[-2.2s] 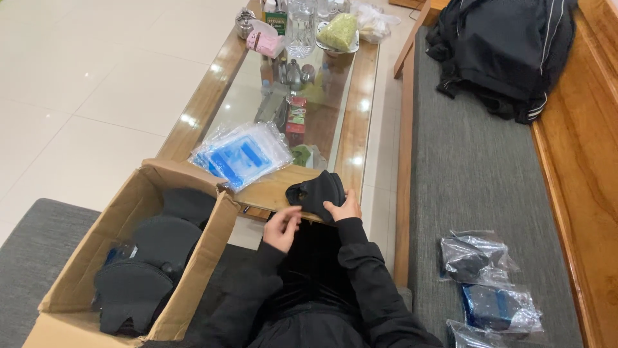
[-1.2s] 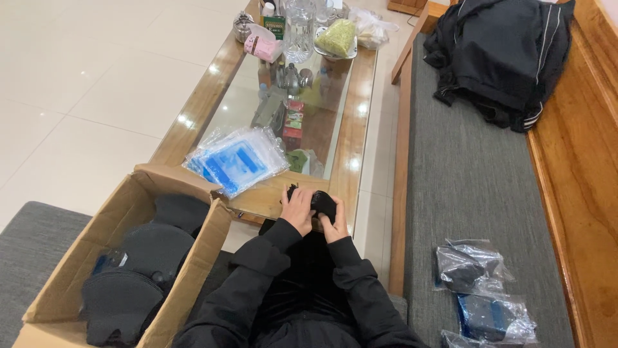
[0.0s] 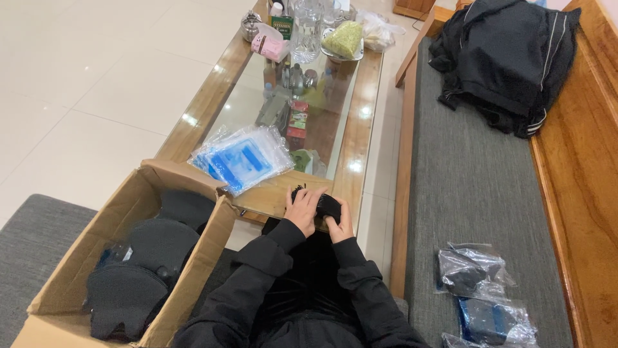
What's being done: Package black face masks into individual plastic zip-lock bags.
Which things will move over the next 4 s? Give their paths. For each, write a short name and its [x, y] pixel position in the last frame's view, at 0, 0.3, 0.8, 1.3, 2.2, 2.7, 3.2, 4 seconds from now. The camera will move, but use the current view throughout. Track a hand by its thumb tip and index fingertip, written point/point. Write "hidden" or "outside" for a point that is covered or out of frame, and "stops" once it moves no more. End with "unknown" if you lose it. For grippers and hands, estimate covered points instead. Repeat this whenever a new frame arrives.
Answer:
stack of black face masks: [323, 204] [324, 206] [313, 226] [312, 227] [316, 230] [320, 231] [337, 218] [327, 212]
clear zip-lock bag with blue print: hidden hidden hidden hidden [249, 161] [273, 178] [293, 198] [285, 194]
left hand: [312, 211]/[326, 186] [316, 216]/[320, 184] [314, 221]/[300, 200] [306, 209]/[306, 211] [258, 187]/[258, 178] [275, 201]/[281, 193] [286, 219]/[290, 214] [299, 210]/[297, 208]
right hand: [325, 216]/[330, 197] [325, 215]/[329, 200] [315, 231]/[319, 214] [311, 229]/[317, 218] [320, 230]/[326, 225] [324, 230]/[330, 225] [337, 217]/[348, 211] [329, 209]/[339, 200]

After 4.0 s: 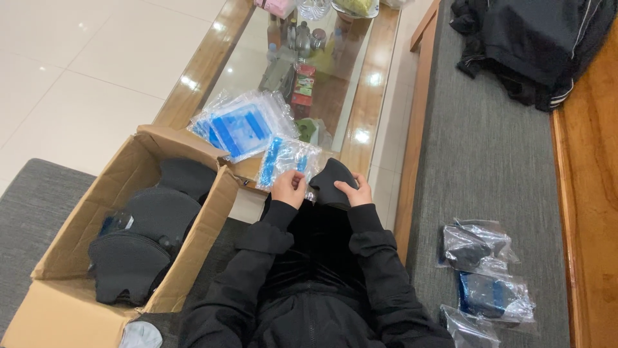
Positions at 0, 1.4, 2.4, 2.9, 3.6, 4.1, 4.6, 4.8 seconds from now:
stack of black face masks: [333, 184] [322, 188] [305, 172] [314, 182] [308, 186] [343, 176] [361, 181] [413, 208]
clear zip-lock bag with blue print: [291, 164] [301, 168] [311, 173] [314, 184] [313, 185] [345, 170] [367, 178] [429, 206]
clear zip-lock bag with blue print: hidden [280, 159] [315, 178] [308, 183] [323, 183] [320, 185] [320, 186] [315, 189]
left hand: [305, 181]/[303, 180] [309, 180]/[294, 161] [321, 192]/[311, 183] [276, 176]/[296, 179] [304, 186]/[307, 178] [305, 206]/[299, 196] [298, 194]/[282, 191] [291, 199]/[282, 198]
right hand: [335, 181]/[347, 172] [324, 181]/[330, 176] [321, 173]/[328, 162] [334, 182]/[339, 168] [316, 198]/[344, 174] [343, 180]/[360, 164] [371, 188]/[390, 176] [421, 214]/[443, 213]

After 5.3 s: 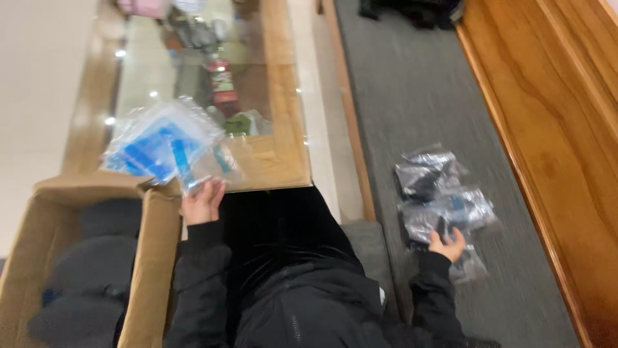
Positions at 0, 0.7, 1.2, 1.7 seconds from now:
stack of black face masks: [427, 222] [415, 219] [409, 223] [409, 223]
clear zip-lock bag with blue print: [439, 218] [426, 216] [412, 221] [412, 221]
clear zip-lock bag with blue print: [204, 162] [172, 138] [154, 143] [154, 143]
left hand: [209, 179]/[205, 181] [181, 164]/[178, 168] [194, 193]/[182, 176] outside
right hand: [431, 229]/[458, 227] [441, 203]/[467, 191] [279, 214]/[276, 197] [266, 221]/[261, 217]

